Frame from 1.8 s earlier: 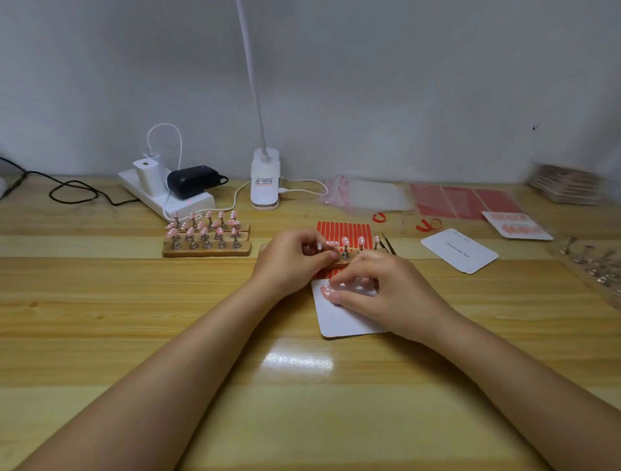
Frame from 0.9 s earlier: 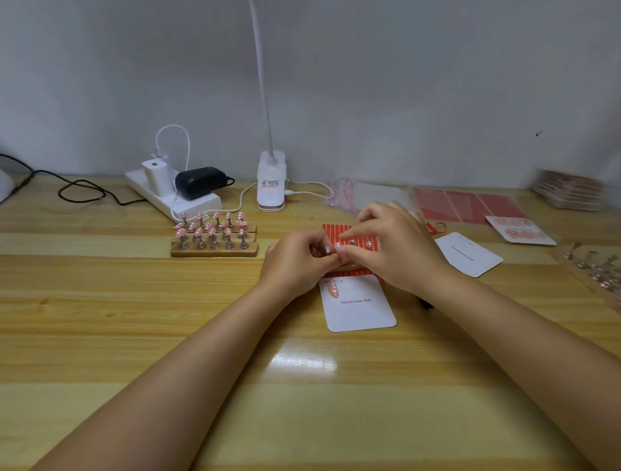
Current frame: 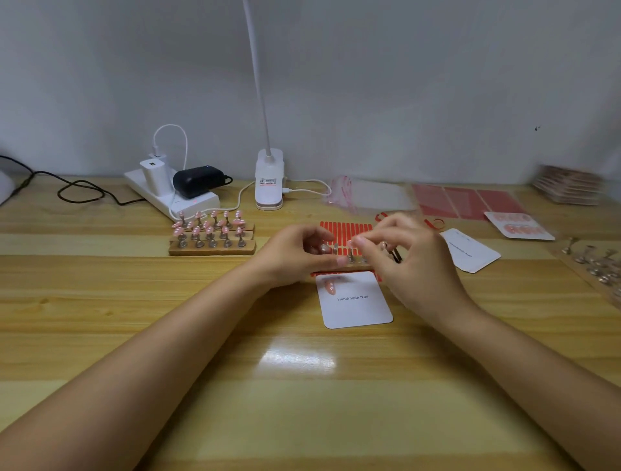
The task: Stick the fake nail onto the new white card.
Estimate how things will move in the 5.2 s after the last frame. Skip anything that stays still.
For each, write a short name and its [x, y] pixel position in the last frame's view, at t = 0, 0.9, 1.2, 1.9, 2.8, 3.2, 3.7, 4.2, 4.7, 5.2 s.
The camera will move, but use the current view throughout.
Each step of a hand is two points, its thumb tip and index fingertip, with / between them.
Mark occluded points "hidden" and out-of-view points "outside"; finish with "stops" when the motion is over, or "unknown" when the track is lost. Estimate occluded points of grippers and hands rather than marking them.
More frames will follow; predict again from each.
wooden nail stand with metal pegs: [351, 264] [337, 265] [337, 265] [337, 265] [337, 265] [337, 265] [337, 265] [352, 262] stops
pink fake nail: [351, 242] [343, 280] [340, 285] [340, 288] stops
pink fake nail: [351, 244] [351, 244] [351, 244] [351, 244] [351, 244] [351, 244] [351, 244] [352, 244] [350, 246] [356, 229]
left hand: [349, 257]/[340, 237] [344, 309]/[339, 282] [344, 309]/[340, 279] [344, 309]/[347, 279] [349, 311]/[340, 280] [347, 310]/[339, 282] [352, 259]/[345, 232] [362, 253]/[355, 256] [358, 253]/[354, 256] [365, 255]/[356, 258]
right hand: [356, 236]/[352, 239] [347, 283]/[342, 280] [344, 287]/[339, 286] [340, 292]/[337, 289] [344, 287]/[343, 280] [340, 295]/[337, 291] [329, 294]/[335, 296] [353, 251]/[351, 240] [351, 251]/[355, 250] [358, 218]/[355, 226]

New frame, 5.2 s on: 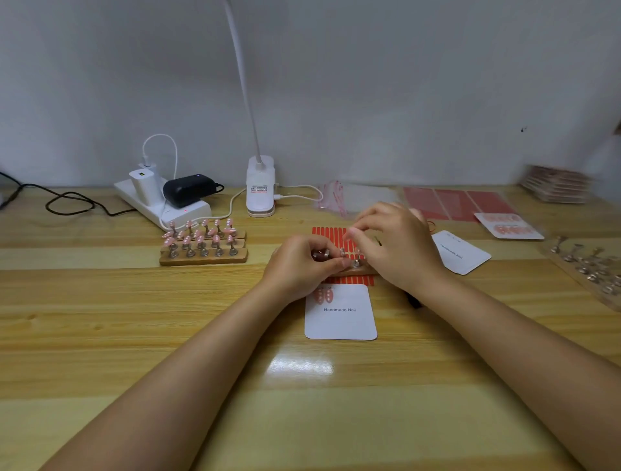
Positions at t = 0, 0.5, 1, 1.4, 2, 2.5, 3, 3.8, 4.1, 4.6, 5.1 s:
pink fake nail: [347, 234] [352, 259] [348, 272] [342, 288] [339, 295] stops
left hand: [356, 260]/[347, 263] [348, 252]/[349, 244] [330, 270]/[339, 251] [335, 313]/[333, 284] [339, 314]/[336, 284] [340, 315]/[339, 285] [340, 314]/[340, 286] [342, 315]/[339, 283] [342, 314]/[339, 282] [342, 289]/[337, 262] [369, 261]/[363, 252]
right hand: [349, 224]/[346, 231] [351, 261]/[347, 264] [348, 275]/[346, 275] [344, 294]/[343, 290] [338, 298]/[339, 298] [337, 301]/[339, 302] [344, 300]/[348, 310] [342, 289]/[343, 303] [348, 282]/[343, 291] [357, 259]/[358, 242] [362, 252]/[360, 249]

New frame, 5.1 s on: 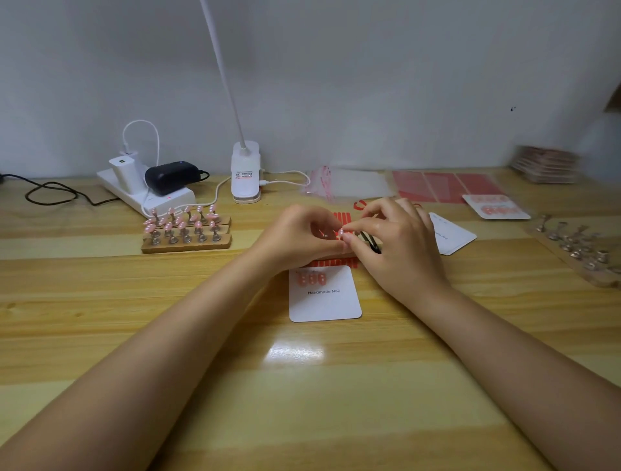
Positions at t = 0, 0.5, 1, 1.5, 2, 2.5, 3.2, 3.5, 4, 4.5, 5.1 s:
pink fake nail: [341, 234] [342, 235] [340, 233] [348, 224] [375, 202] [343, 235] [335, 261] [332, 267] [330, 274] [330, 279] [330, 279]
left hand: [351, 243]/[346, 234] [350, 241]/[346, 243] [351, 241]/[345, 244] [352, 243]/[344, 247] [351, 243]/[345, 246] [352, 247]/[346, 241] [320, 274]/[324, 256] [326, 291]/[326, 269] [327, 290]/[326, 272] [327, 290]/[325, 271] [325, 292]/[326, 260]
right hand: [344, 233]/[343, 231] [341, 235]/[343, 232] [341, 228]/[341, 232] [347, 217]/[345, 222] [376, 196]/[367, 198] [343, 230]/[341, 230] [335, 262]/[333, 263] [333, 268]/[333, 267] [331, 276]/[330, 276] [331, 282]/[331, 284] [341, 274]/[330, 268]

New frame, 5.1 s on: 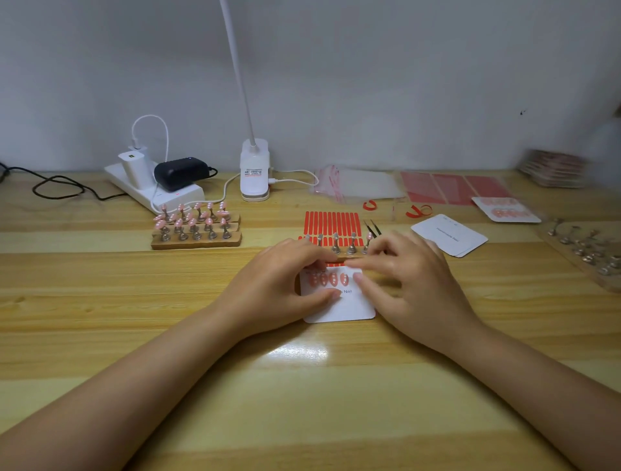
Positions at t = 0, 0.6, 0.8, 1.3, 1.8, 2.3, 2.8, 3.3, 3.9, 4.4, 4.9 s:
pink fake nail, smallest: [370, 235] [370, 235] [370, 235] [371, 235] [374, 236] [369, 235] [384, 221] [395, 214] [362, 260] [359, 274] [361, 281]
left hand: [340, 291]/[339, 260] [344, 280]/[337, 250] [337, 248]/[334, 219] [372, 243]/[370, 243] [376, 246]/[372, 247] [378, 246]/[372, 248] [379, 246]/[372, 248] [377, 247]/[369, 241] [347, 280]/[346, 261] [347, 299]/[346, 274] [347, 300]/[343, 270]
right hand: [356, 274]/[345, 268] [351, 285]/[341, 286] [353, 283]/[340, 282] [354, 283]/[345, 288] [370, 235]/[372, 222] [368, 232]/[364, 232] [377, 212]/[372, 227] [391, 205]/[385, 215] [359, 262]/[355, 263] [357, 277]/[354, 273] [361, 287]/[366, 295]

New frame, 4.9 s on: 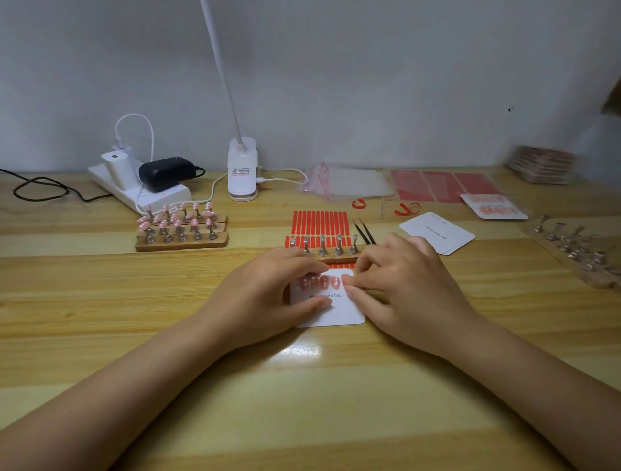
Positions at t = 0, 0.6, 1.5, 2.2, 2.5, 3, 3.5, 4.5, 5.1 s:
white nail display card: [326, 296] [329, 299] [308, 252] [305, 252] [306, 250] [304, 251] [305, 251] [311, 258] [310, 256]
pink fake nail, largest: [304, 283] [307, 283] [323, 229] [316, 227] [315, 225] [313, 224] [314, 226] [323, 234] [321, 231]
pink fake nail: [314, 283] [318, 281] [325, 242] [320, 239] [319, 236] [318, 237] [318, 237] [325, 247] [324, 244]
pink fake nail: [324, 282] [329, 282] [325, 254] [323, 249] [322, 247] [322, 246] [322, 248] [327, 258] [326, 254]
pink fake nail: [336, 283] [341, 283] [326, 267] [327, 260] [326, 258] [326, 257] [326, 258] [329, 269] [328, 265]
pink fake nail, smallest: [345, 282] [353, 282] [326, 278] [327, 271] [327, 269] [328, 268] [327, 270] [329, 281] [330, 284]
left hand: [332, 301]/[329, 271] [325, 312]/[337, 248] [312, 264]/[316, 244] [317, 257]/[322, 244] [317, 254]/[323, 239] [316, 255]/[323, 238] [316, 256]/[322, 240] [319, 264]/[324, 240] [317, 262]/[324, 243]
right hand: [346, 287]/[352, 295] [348, 273]/[344, 252] [334, 275]/[334, 272] [318, 276]/[335, 276] [319, 271]/[329, 270] [321, 274]/[329, 269] [322, 275]/[329, 278] [318, 281]/[329, 284] [321, 274]/[349, 290]

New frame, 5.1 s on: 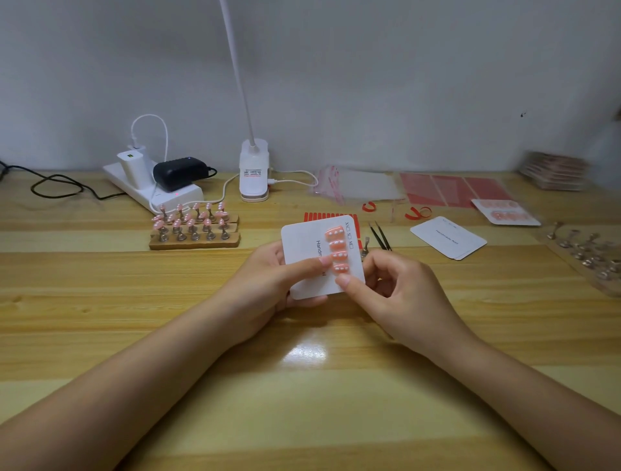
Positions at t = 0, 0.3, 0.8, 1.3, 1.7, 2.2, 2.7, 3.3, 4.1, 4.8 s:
white nail display card: [323, 257] [324, 258] [329, 265] [331, 271] [333, 272] [335, 280] [341, 289] [330, 252] [328, 302] [329, 307]
pink fake nail, largest: [335, 233] [335, 236] [342, 243] [347, 248] [349, 251] [355, 259] [360, 269] [328, 224] [303, 288] [304, 292]
pink fake nail: [338, 246] [338, 248] [343, 255] [348, 260] [350, 263] [353, 270] [360, 281] [336, 233] [314, 286] [315, 291]
pink fake nail: [340, 256] [340, 258] [344, 266] [348, 271] [349, 274] [352, 282] [360, 293] [343, 243] [324, 284] [325, 291]
pink fake nail: [341, 267] [341, 268] [344, 278] [348, 284] [350, 287] [352, 295] [357, 307] [351, 252] [336, 284] [336, 291]
pink fake nail, smallest: [344, 286] [344, 287] [345, 289] [348, 296] [348, 299] [350, 308] [354, 319] [359, 262] [347, 283] [347, 290]
left hand: [332, 264]/[338, 245] [333, 264]/[339, 245] [335, 275]/[344, 250] [347, 288]/[353, 260] [348, 293]/[356, 262] [352, 303]/[358, 272] [357, 302]/[363, 276] [310, 245]/[321, 236] [300, 305]/[288, 323] [332, 303]/[328, 275]
right hand: [335, 276]/[363, 292] [335, 275]/[354, 289] [340, 271]/[359, 289] [342, 264]/[359, 281] [345, 269]/[355, 279] [348, 267]/[348, 276] [354, 261]/[366, 278] [353, 252]/[351, 279] [354, 281]/[363, 299] [341, 264]/[331, 218]

